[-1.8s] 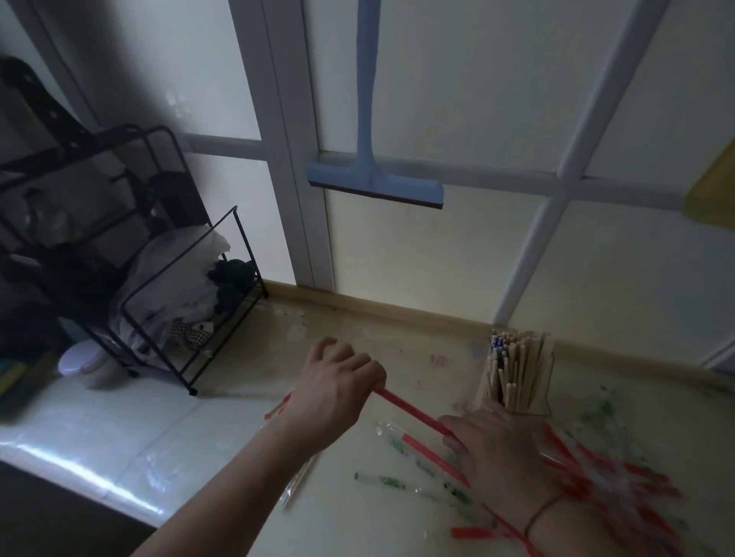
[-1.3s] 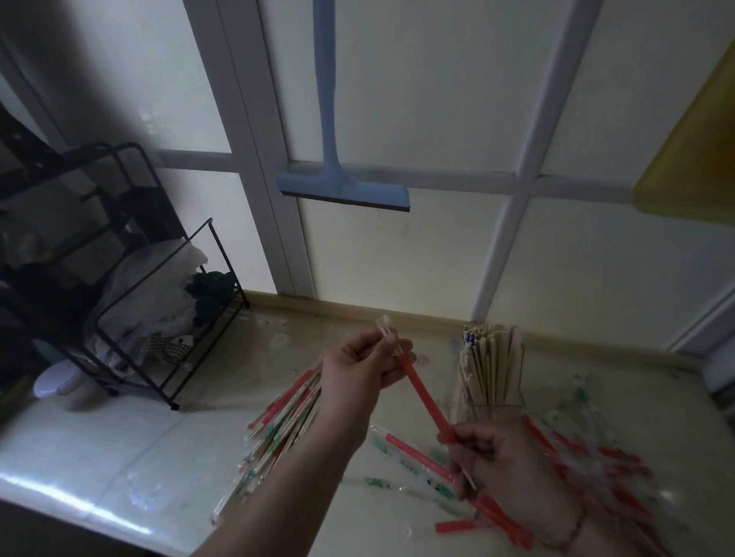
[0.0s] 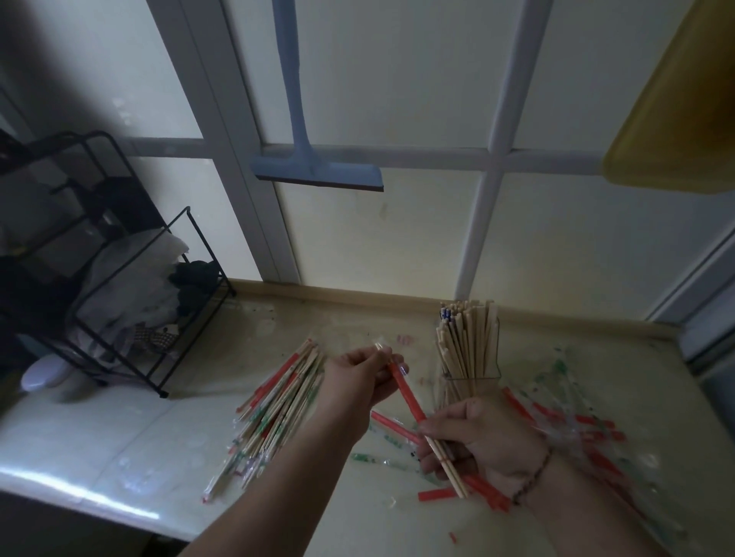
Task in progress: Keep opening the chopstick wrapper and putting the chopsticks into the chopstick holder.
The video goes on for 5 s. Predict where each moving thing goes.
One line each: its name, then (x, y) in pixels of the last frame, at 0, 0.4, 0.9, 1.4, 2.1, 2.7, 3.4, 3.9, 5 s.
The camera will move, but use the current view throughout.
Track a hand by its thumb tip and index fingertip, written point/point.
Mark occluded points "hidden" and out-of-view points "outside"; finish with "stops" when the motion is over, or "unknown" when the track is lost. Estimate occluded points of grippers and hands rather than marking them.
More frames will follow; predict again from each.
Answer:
wooden chopstick pair: (423, 420) (420, 402) (520, 412) (525, 335) (474, 347) hidden hidden hidden hidden
red and clear chopstick wrapper: (411, 399) (393, 381) (349, 407) (370, 404) (370, 404) hidden hidden hidden hidden
wooden chopstick pair: hidden hidden hidden hidden hidden hidden (302, 411) (371, 373) (464, 364)
green and clear chopstick wrapper: hidden hidden hidden hidden hidden hidden (302, 411) (373, 376) (464, 364)
left hand: (385, 352)/(393, 360) (356, 347)/(363, 350) (312, 378)/(312, 380) (470, 393)/(421, 318) (473, 361)/(420, 302) (286, 455)/(277, 459) (282, 407)/(281, 412) (342, 335)/(353, 335) (410, 375)/(416, 377)
right hand: (417, 431)/(417, 443) (442, 423)/(436, 432) (584, 441)/(585, 455) (536, 308)/(543, 315) (463, 345)/(464, 323) (330, 371)/(329, 362) (343, 400)/(353, 407) (408, 429)/(407, 445) (501, 347)/(494, 371)

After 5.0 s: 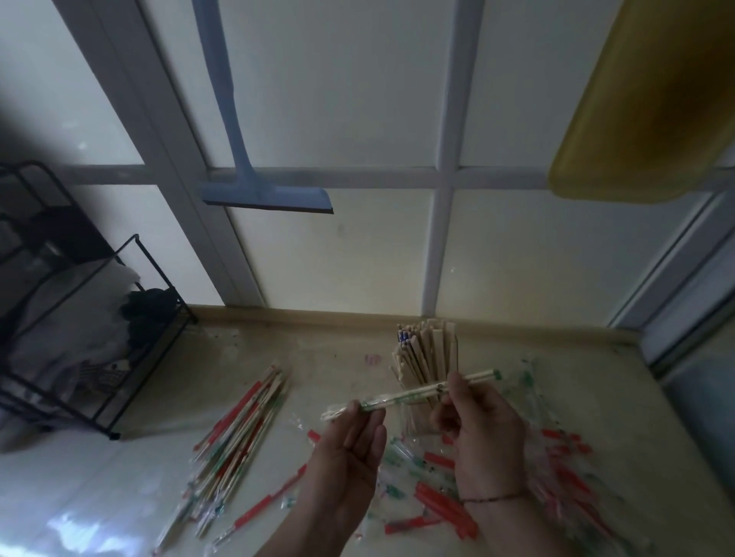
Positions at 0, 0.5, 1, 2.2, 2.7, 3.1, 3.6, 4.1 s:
wooden chopstick pair: (413, 394) (398, 404) (402, 402) (430, 380) (507, 337) (437, 357) (432, 372) hidden
green and clear chopstick wrapper: (413, 394) (398, 404) (396, 404) hidden hidden hidden hidden hidden
left hand: (362, 407)/(368, 408) (387, 405)/(388, 406) (346, 397)/(367, 401) (367, 376)/(392, 373) (395, 392)/(393, 391) (417, 391)/(413, 395) (412, 396)/(411, 395) (332, 441)/(329, 434)
right hand: (447, 375)/(442, 401) (436, 390)/(426, 412) (492, 390)/(465, 416) (552, 381)/(503, 385) (546, 293)/(539, 315) (424, 353)/(437, 362) (424, 375)/(424, 365) (336, 396)/(341, 402)

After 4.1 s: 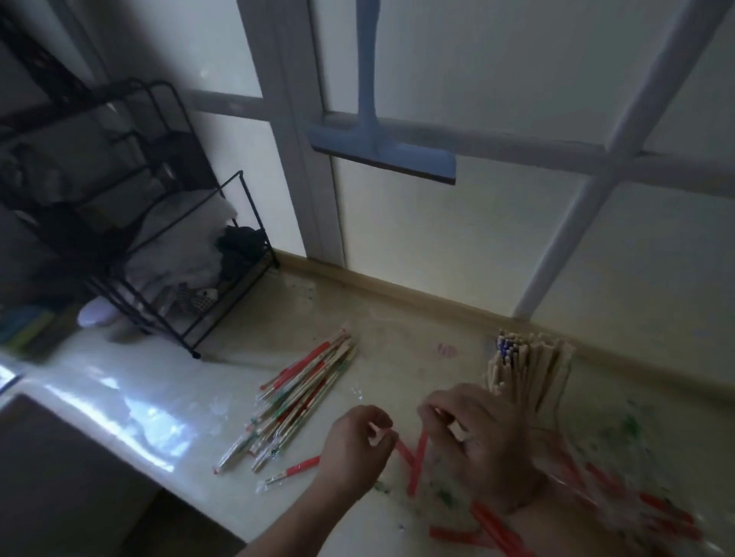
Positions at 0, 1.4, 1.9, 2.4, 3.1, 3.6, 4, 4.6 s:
wooden chopstick pair: hidden (317, 407) (460, 441) (578, 493) (557, 479) (440, 395) (431, 386) (572, 419)
green and clear chopstick wrapper: hidden (317, 407) (460, 441) (581, 500) (577, 523) (524, 524) hidden hidden
left hand: (395, 430)/(392, 421) (287, 377)/(282, 368) (423, 333)/(441, 320) (558, 381)/(543, 335) (509, 379)/(533, 386) (391, 323)/(412, 328) (359, 317)/(376, 321) (448, 373)/(468, 370)
right hand: (425, 399)/(425, 404) (324, 413)/(312, 406) (449, 509)/(468, 458) outside outside outside unknown

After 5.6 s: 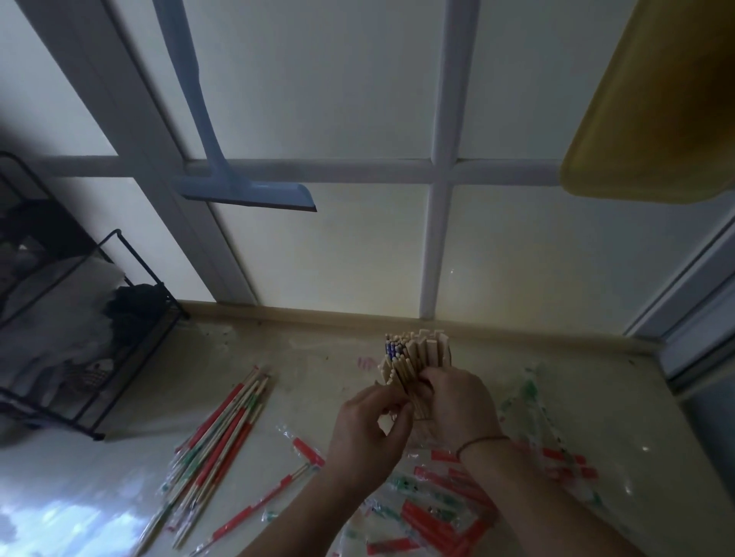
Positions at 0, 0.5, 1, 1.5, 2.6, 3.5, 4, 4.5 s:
wooden chopstick pair: hidden hidden (228, 447) (231, 448) (373, 451) (389, 462) (373, 445) (443, 505)
red and clear chopstick wrapper: hidden hidden (228, 447) (230, 448) (364, 441) (377, 443) (345, 410) (292, 407)
left hand: (407, 403)/(411, 406) (334, 449)/(340, 446) (209, 453)/(207, 457) (201, 460)/(205, 459) (337, 389)/(346, 390) (355, 390)/(366, 396) (318, 366)/(329, 370) (251, 374)/(258, 375)
right hand: (413, 375)/(418, 380) (343, 390)/(349, 392) (239, 436)/(241, 434) (238, 420)/(238, 404) (390, 520)/outside (387, 501)/(379, 525) (382, 477)/(372, 490) outside

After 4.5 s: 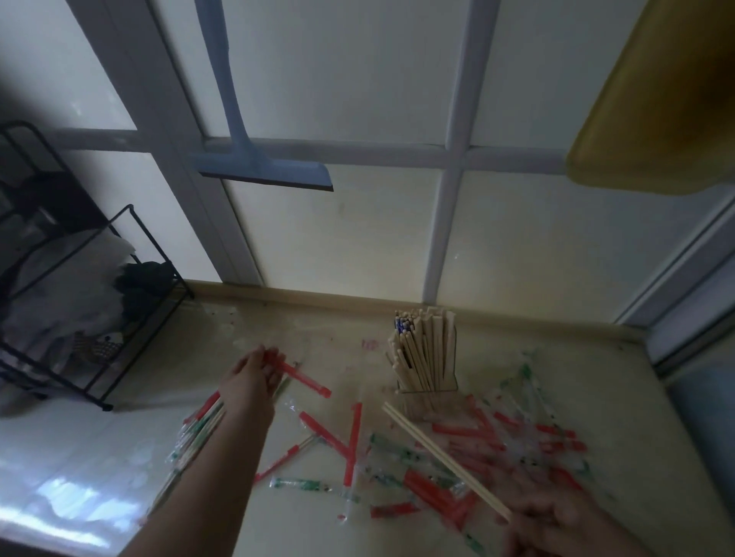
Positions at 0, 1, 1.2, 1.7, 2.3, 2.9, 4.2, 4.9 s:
wooden chopstick pair: (450, 463) (467, 359) (464, 327) (423, 360) hidden hidden hidden hidden
red and clear chopstick wrapper: (303, 379) (339, 420) stops
wooden chopstick pair: (258, 412) (258, 412) (258, 412) (258, 412) (258, 412) (261, 408) (377, 386) (399, 400)
green and clear chopstick wrapper: (258, 412) (258, 412) (258, 412) (258, 412) (258, 412) (261, 408) (388, 406) (407, 412)
left hand: (265, 347)/(270, 348) (443, 378)/(444, 383) (438, 374)/(438, 364) (398, 373)/(407, 368) (246, 452)/(240, 446) (232, 430)/(233, 423) (356, 344)/(368, 339) (333, 317)/(350, 323)
right hand: (512, 556)/(488, 532) (501, 331)/(490, 341) (483, 287)/(481, 286) (412, 360)/(408, 355) (295, 355)/(296, 350) (293, 395)/(288, 363) (404, 450)/(403, 473) (420, 446)/(420, 467)

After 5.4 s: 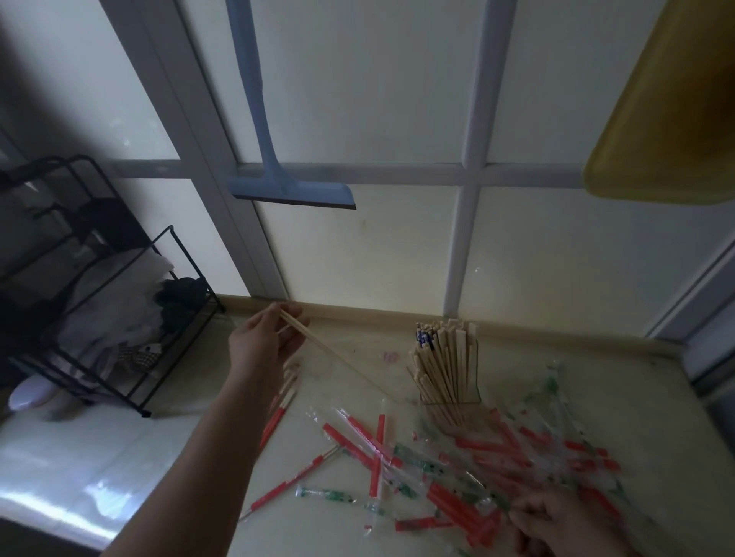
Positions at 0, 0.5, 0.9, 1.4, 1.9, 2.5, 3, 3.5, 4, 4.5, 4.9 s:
wooden chopstick pair: (339, 358) (394, 347) (491, 337) (464, 357) (459, 368) hidden hidden hidden hidden hidden hidden
wooden chopstick pair: (259, 444) (259, 444) (259, 444) (259, 444) (259, 444) (259, 444) (263, 425) (305, 380) (436, 424) (461, 426) (435, 419)
red and clear chopstick wrapper: (259, 444) (259, 444) (259, 444) (259, 444) (259, 444) (259, 444) (263, 425) (307, 383) (440, 434) (471, 449) (465, 469)
left hand: (278, 307)/(293, 308) (314, 312)/(327, 310) (389, 348)/(402, 345) (431, 396)/(429, 377) (421, 395)/(409, 389) (255, 455)/(252, 456) (246, 452)/(247, 448) (264, 342)/(261, 336) (408, 350)/(425, 352) (437, 367)/(451, 381) (377, 318)/(395, 326)
right hand: (494, 527)/(506, 536) (482, 428)/(495, 395) (561, 323)/(545, 330) (456, 339)/(459, 350) (457, 375)/(457, 361) (285, 418)/(279, 401) (284, 424)/(280, 405) (329, 406)/(325, 419) (456, 492)/(443, 518) (482, 504)/(474, 533) (485, 531)/outside

